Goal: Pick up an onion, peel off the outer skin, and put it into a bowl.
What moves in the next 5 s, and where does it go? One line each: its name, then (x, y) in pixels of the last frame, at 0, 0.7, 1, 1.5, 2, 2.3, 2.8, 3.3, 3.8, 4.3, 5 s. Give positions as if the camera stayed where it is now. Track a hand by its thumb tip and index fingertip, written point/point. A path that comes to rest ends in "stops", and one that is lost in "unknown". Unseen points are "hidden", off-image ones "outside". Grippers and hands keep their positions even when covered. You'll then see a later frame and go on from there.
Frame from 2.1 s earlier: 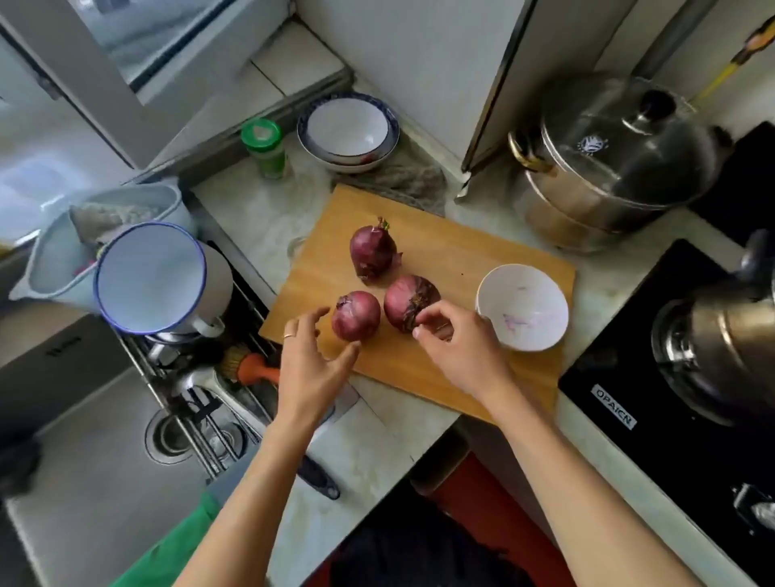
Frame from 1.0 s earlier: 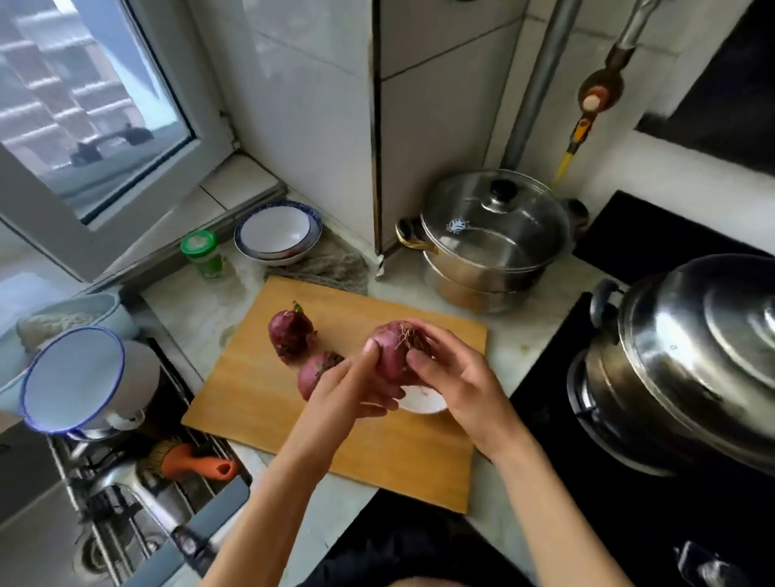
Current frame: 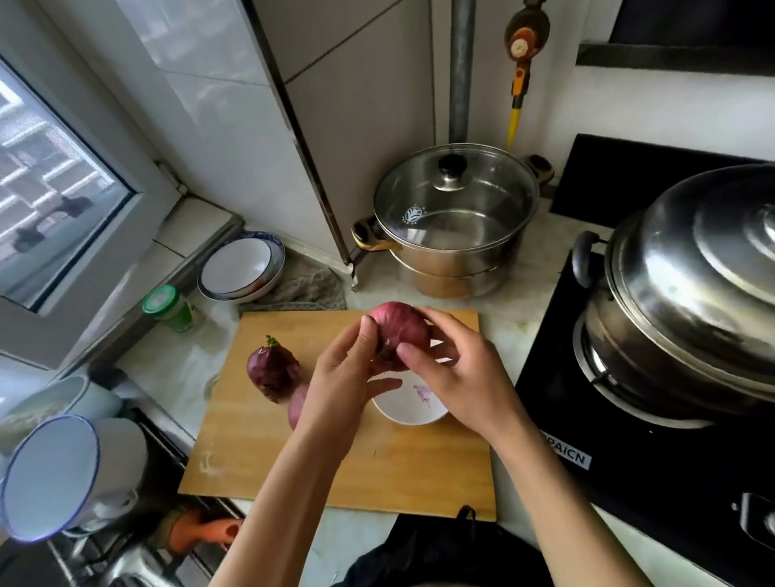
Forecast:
round red onion: (396, 334) (393, 351) (391, 353) (392, 355) (391, 348) (394, 353) (394, 365) stops
left hand: (372, 320)/(395, 319) (396, 354)/(384, 317) (392, 362)/(383, 321) (392, 364)/(383, 321) (374, 338)/(383, 321) (392, 353)/(387, 325) (396, 387)/(388, 335) (396, 382)/(386, 335) (395, 378)/(385, 338) (405, 385)/(390, 343) (399, 382)/(387, 345)
right hand: (400, 344)/(408, 310) (417, 347)/(392, 349) (410, 346)/(392, 354) (417, 352)/(392, 352) (409, 348)/(405, 316) (400, 361)/(400, 328) (405, 375)/(409, 349) (406, 367)/(401, 337) (405, 364)/(403, 335) (409, 359)/(406, 337) (411, 358)/(413, 346)

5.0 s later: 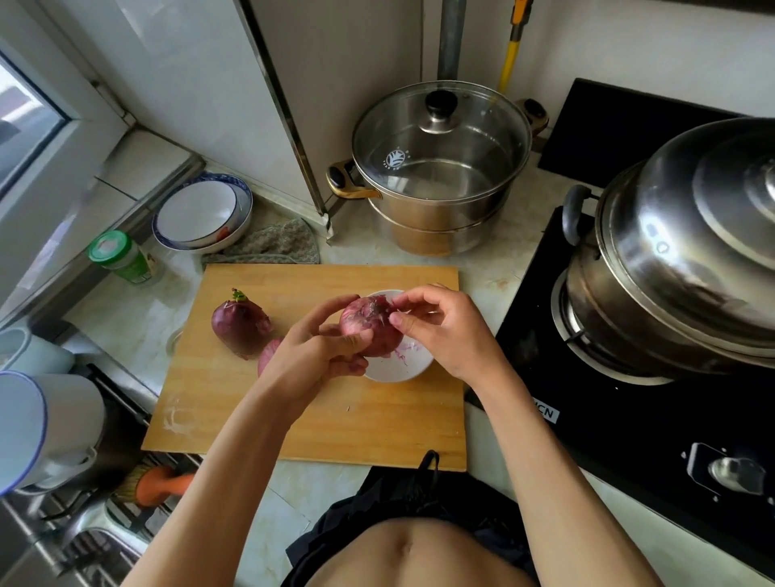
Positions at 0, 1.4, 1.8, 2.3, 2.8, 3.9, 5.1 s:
round red onion: (371, 326) (357, 329) (365, 331) (372, 324) (366, 320) (364, 320) (355, 321)
left hand: (376, 341)/(364, 301) (362, 353)/(346, 300) (366, 362)/(358, 295) (372, 353)/(363, 290) (344, 291)/(372, 309) (340, 289)/(376, 309) (334, 299)/(357, 310)
right hand: (389, 315)/(391, 303) (397, 307)/(392, 307) (390, 329)/(385, 318) (406, 313)/(400, 298) (381, 317)/(382, 278) (374, 312)/(381, 295) (409, 307)/(400, 315)

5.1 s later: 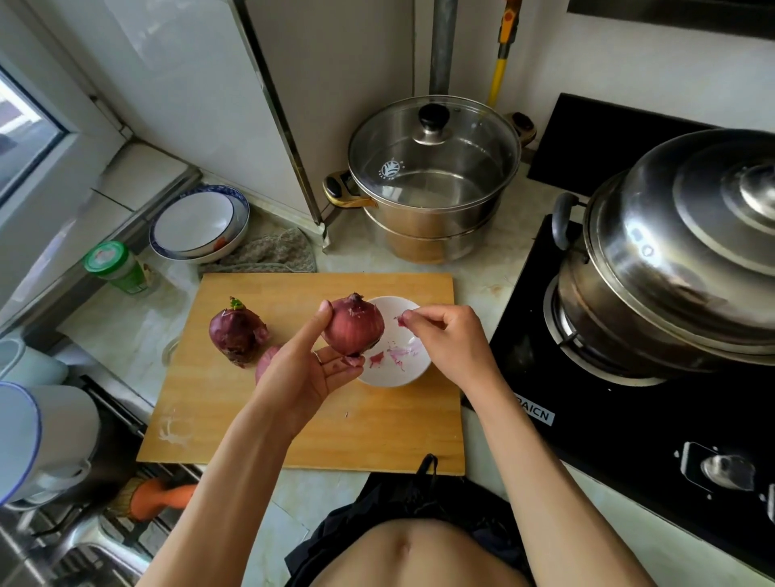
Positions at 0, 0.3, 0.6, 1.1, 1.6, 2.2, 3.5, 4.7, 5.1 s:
round red onion: (354, 326) (351, 330) (353, 333) (360, 331) (359, 320) (348, 331) (355, 324) (369, 321) (365, 326)
left hand: (333, 304)/(355, 315) (333, 308)/(352, 322) (335, 307)/(360, 321) (343, 304)/(368, 326) (335, 295)/(361, 319) (331, 310)/(350, 329) (345, 306)/(359, 314) (361, 301)/(377, 311) (357, 306)/(371, 313)
right hand: (406, 312)/(397, 320) (401, 323)/(398, 322) (377, 324)/(372, 306) (386, 320)/(379, 303) (409, 307)/(409, 311) (397, 324)/(391, 313) (374, 323)/(368, 297) (384, 325)/(384, 308) (380, 330)/(385, 308)

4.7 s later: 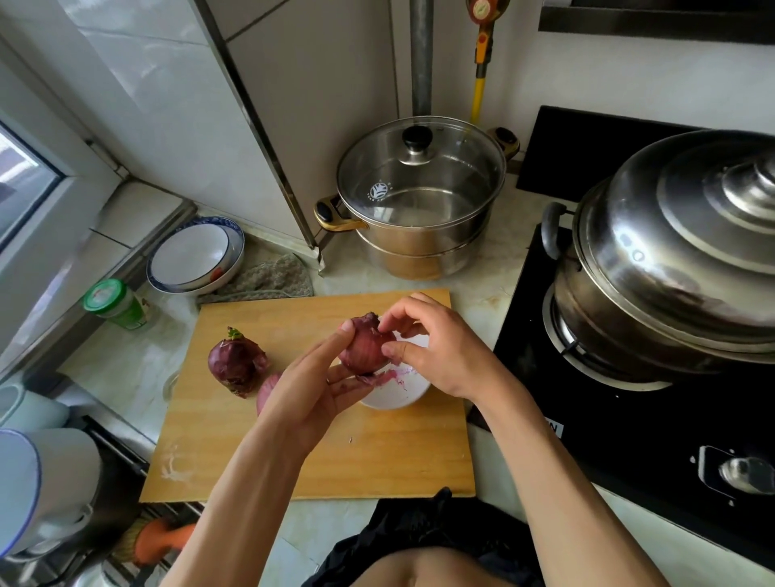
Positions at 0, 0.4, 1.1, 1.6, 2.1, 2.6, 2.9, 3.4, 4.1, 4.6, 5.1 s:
round red onion: (366, 344) (362, 349) (359, 346) (357, 344) (346, 334) (333, 348) (330, 355) (346, 354) (361, 335) (357, 347) (356, 342)
left hand: (356, 324)/(373, 333) (352, 329)/(368, 335) (349, 329)/(362, 334) (345, 329)/(358, 335) (345, 337)/(336, 320) (336, 373)/(319, 328) (335, 382)/(314, 335) (354, 384)/(326, 335) (372, 371)/(345, 311) (363, 376)/(339, 327) (367, 374)/(337, 320)
right hand: (381, 346)/(380, 329) (377, 352)/(381, 330) (384, 337)/(385, 331) (386, 327)/(385, 333) (372, 329)/(374, 322) (360, 346)/(353, 335) (355, 357)/(345, 347) (380, 347)/(360, 341) (395, 337)/(381, 328) (394, 344)/(388, 334) (394, 336)/(390, 337)

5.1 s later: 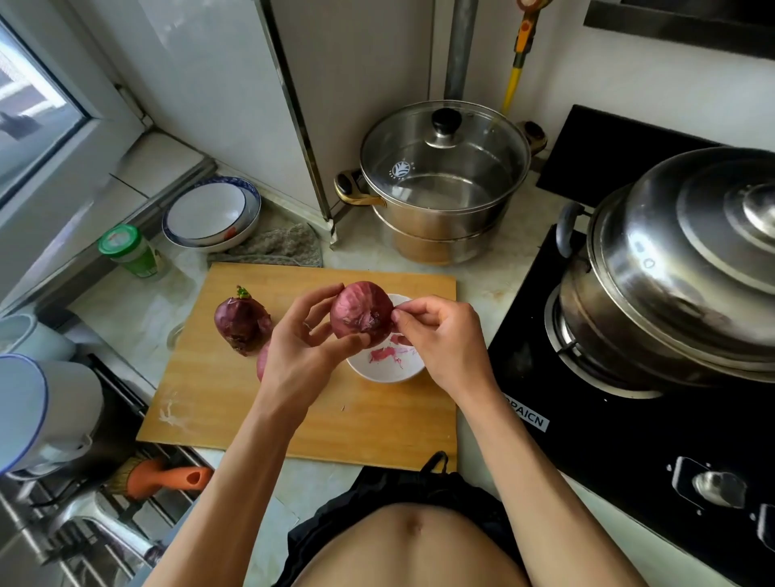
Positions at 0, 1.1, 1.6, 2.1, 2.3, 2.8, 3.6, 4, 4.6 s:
left hand: (369, 345)/(346, 290) (362, 318)/(346, 289) (349, 320)/(340, 300) (362, 331)/(349, 300) (368, 335)/(349, 293) (357, 322)/(352, 296) (356, 324)/(336, 311) (372, 338)/(336, 308) (376, 337)/(335, 310)
right hand: (400, 312)/(395, 312) (381, 307)/(391, 304) (404, 325)/(408, 316) (379, 312)/(386, 306) (382, 319)/(385, 304) (408, 315)/(406, 305) (379, 319)/(382, 317) (388, 330)/(380, 317) (391, 316)/(383, 312)

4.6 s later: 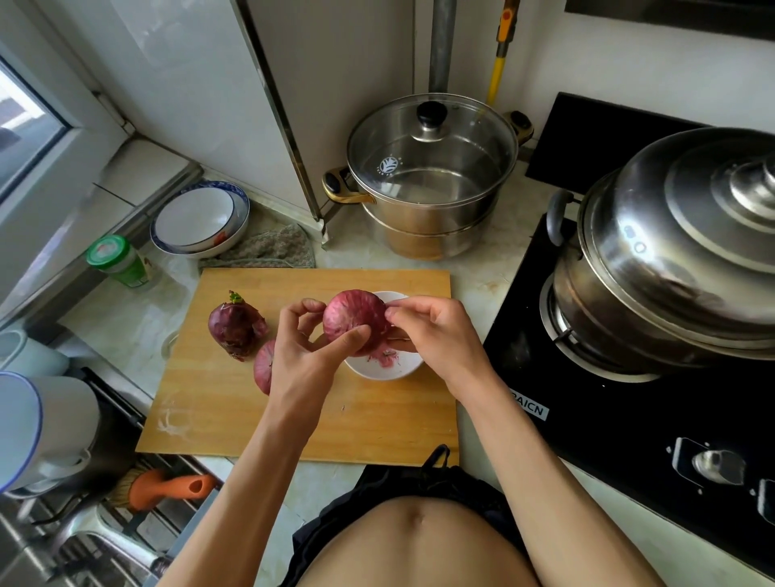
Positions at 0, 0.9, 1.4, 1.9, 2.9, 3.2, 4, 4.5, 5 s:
round red onion: (356, 321) (359, 319) (359, 317) (352, 319) (338, 323) (335, 330) (348, 320) (343, 310) (336, 313)
left hand: (372, 335)/(329, 310) (375, 334)/(330, 303) (367, 331)/(329, 308) (363, 328)/(323, 309) (328, 322)/(312, 311) (325, 330)/(312, 317) (354, 331)/(333, 299) (336, 309)/(343, 304) (323, 314)/(331, 308)
right hand: (386, 313)/(378, 310) (388, 329)/(376, 309) (402, 314)/(386, 305) (381, 318)/(386, 312) (401, 306)/(406, 318) (399, 321)/(393, 330) (383, 319)/(374, 311) (407, 310)/(399, 313) (413, 308)/(400, 310)

